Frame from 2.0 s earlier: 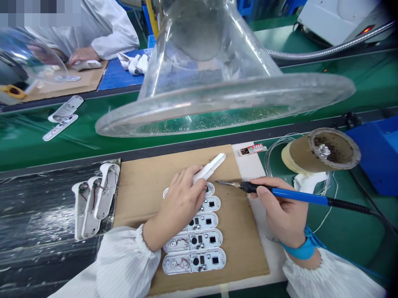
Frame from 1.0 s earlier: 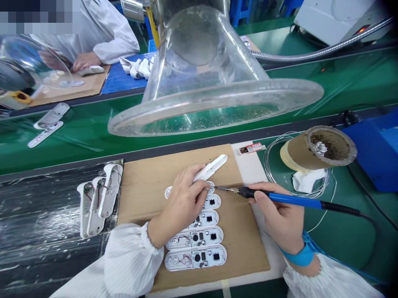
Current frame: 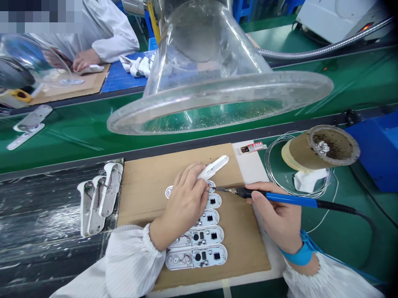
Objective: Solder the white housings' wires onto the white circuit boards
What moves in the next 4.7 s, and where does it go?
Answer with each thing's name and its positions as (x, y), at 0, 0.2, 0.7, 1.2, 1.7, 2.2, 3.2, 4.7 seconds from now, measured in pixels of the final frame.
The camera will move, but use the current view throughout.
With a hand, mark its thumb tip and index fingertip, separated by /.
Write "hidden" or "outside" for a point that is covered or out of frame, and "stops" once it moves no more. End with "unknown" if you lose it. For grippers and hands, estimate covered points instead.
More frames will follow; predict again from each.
blue soldering iron: (277, 197) (276, 197) (277, 197) (283, 197) (286, 196) (279, 198) (280, 199) (279, 194)
right hand: (251, 191)/(246, 189) (251, 191)/(246, 190) (252, 191)/(247, 190) (257, 190)/(252, 188) (260, 188)/(255, 186) (254, 191)/(248, 191) (255, 192)/(250, 191) (254, 187)/(249, 186)

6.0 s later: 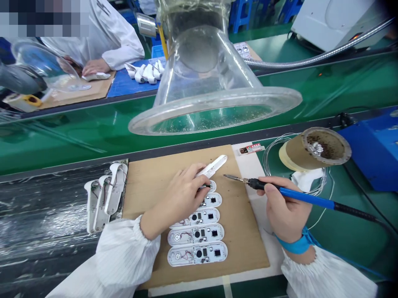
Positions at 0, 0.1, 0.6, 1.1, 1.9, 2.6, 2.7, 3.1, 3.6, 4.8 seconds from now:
blue soldering iron: (289, 193) (292, 194) (287, 196) (278, 190) (279, 190) (297, 190) (301, 193) (306, 210) (294, 210) (286, 210)
white plastic housing: (210, 170) (208, 170) (101, 130) stops
white circuit board: (194, 189) (194, 189) (133, 127) stops
white plastic housing: (116, 189) (116, 189) (111, 194) (155, 169) (229, 199) (216, 181) (210, 175) (214, 179) stops
left hand: (206, 186)/(210, 186) (200, 182)/(209, 181) (126, 164)/(133, 159) (139, 163)/(141, 167) (222, 200)/(222, 204) (210, 186)/(200, 191) (206, 181)/(198, 189) (212, 196)/(214, 201) stops
right hand: (265, 183)/(260, 182) (268, 183)/(263, 182) (267, 185)/(264, 183) (261, 184)/(259, 174) (250, 181)/(255, 169) (274, 183)/(284, 161) (278, 184)/(287, 162) (280, 198)/(274, 187) (266, 203)/(261, 200) (261, 204)/(257, 201)

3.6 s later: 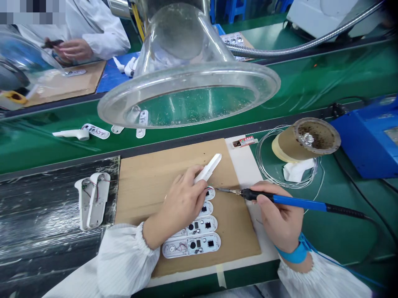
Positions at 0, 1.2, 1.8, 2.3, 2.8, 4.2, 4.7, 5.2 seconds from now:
blue soldering iron: (282, 199) (275, 200) (272, 199) (280, 198) (285, 199) (277, 210) (280, 209) (275, 207)
right hand: (256, 194)/(251, 192) (251, 195)/(247, 192) (248, 195)/(243, 192) (254, 193)/(250, 190) (260, 193)/(255, 190) (251, 203)/(247, 200) (255, 202)/(250, 200) (251, 200)/(246, 199)

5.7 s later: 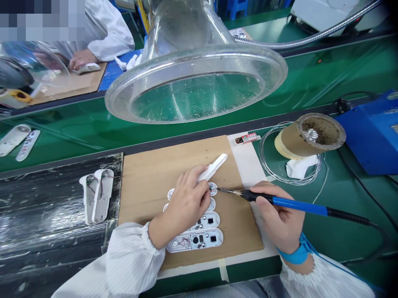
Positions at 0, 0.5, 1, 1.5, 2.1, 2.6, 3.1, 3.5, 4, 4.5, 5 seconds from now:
blue soldering iron: (282, 202) (284, 201) (280, 201) (277, 200) (278, 200) (278, 200) (290, 202) (298, 206) (293, 208) (290, 206) (288, 196)
white plastic housing: (210, 171) (209, 171) (210, 171) (209, 171) (210, 171) (210, 172) (211, 171) (210, 171) (68, 111) stops
white plastic housing: (103, 195) (103, 195) (103, 195) (103, 195) (103, 195) (103, 195) (103, 195) (103, 195) (97, 203) (91, 210) (201, 180)
left hand: (207, 188)/(207, 195) (207, 187)/(210, 191) (207, 187)/(209, 192) (207, 188)/(207, 193) (207, 187)/(207, 194) (207, 187)/(208, 195) (207, 187)/(207, 194) (203, 189)/(209, 191) (110, 140)/(112, 132) (110, 179)/(115, 182) (188, 183)/(188, 191)
right hand: (255, 195)/(251, 193) (258, 195)/(254, 193) (255, 195)/(250, 192) (252, 194)/(248, 191) (254, 194)/(249, 192) (253, 194)/(248, 191) (263, 193)/(257, 191) (270, 194)/(265, 190) (270, 198)/(267, 193) (270, 198)/(268, 194) (268, 185)/(266, 171)

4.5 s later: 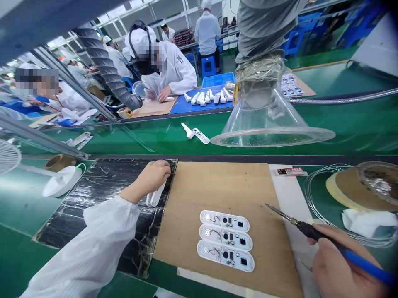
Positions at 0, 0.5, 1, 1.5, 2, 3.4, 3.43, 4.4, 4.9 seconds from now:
blue soldering iron: (345, 252) (343, 239) (339, 234) (351, 243) (376, 263) (330, 265) (330, 265) (335, 268) (329, 264)
white plastic housing: (158, 191) (249, 191) (273, 218) (278, 220) (253, 206) (247, 202) stops
left hand: (168, 174)/(170, 177) (234, 192)/(232, 199) (260, 220)/(262, 222) (268, 223)/(270, 229) (241, 212)/(244, 220) (233, 214)/(239, 220) stops
right hand: (318, 235)/(315, 231) (317, 220)/(314, 205) (305, 211)/(307, 200) (310, 214)/(315, 204) (339, 238)/(335, 216) (295, 245)/(287, 238) (295, 245)/(287, 238) (297, 247)/(289, 237) (293, 245)/(286, 237)

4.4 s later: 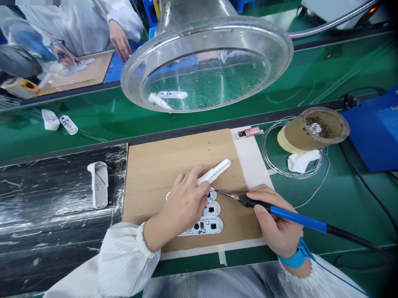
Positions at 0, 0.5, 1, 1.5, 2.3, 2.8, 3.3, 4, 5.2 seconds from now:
blue soldering iron: (281, 213) (277, 211) (280, 212) (286, 211) (288, 210) (277, 210) (272, 208) (271, 208) (282, 208)
right hand: (254, 203)/(247, 198) (251, 203)/(244, 199) (254, 202)/(247, 198) (258, 200)/(253, 196) (260, 199)/(254, 195) (251, 200)/(245, 197) (247, 201)/(241, 198) (246, 200)/(240, 196) (256, 199)/(250, 196)

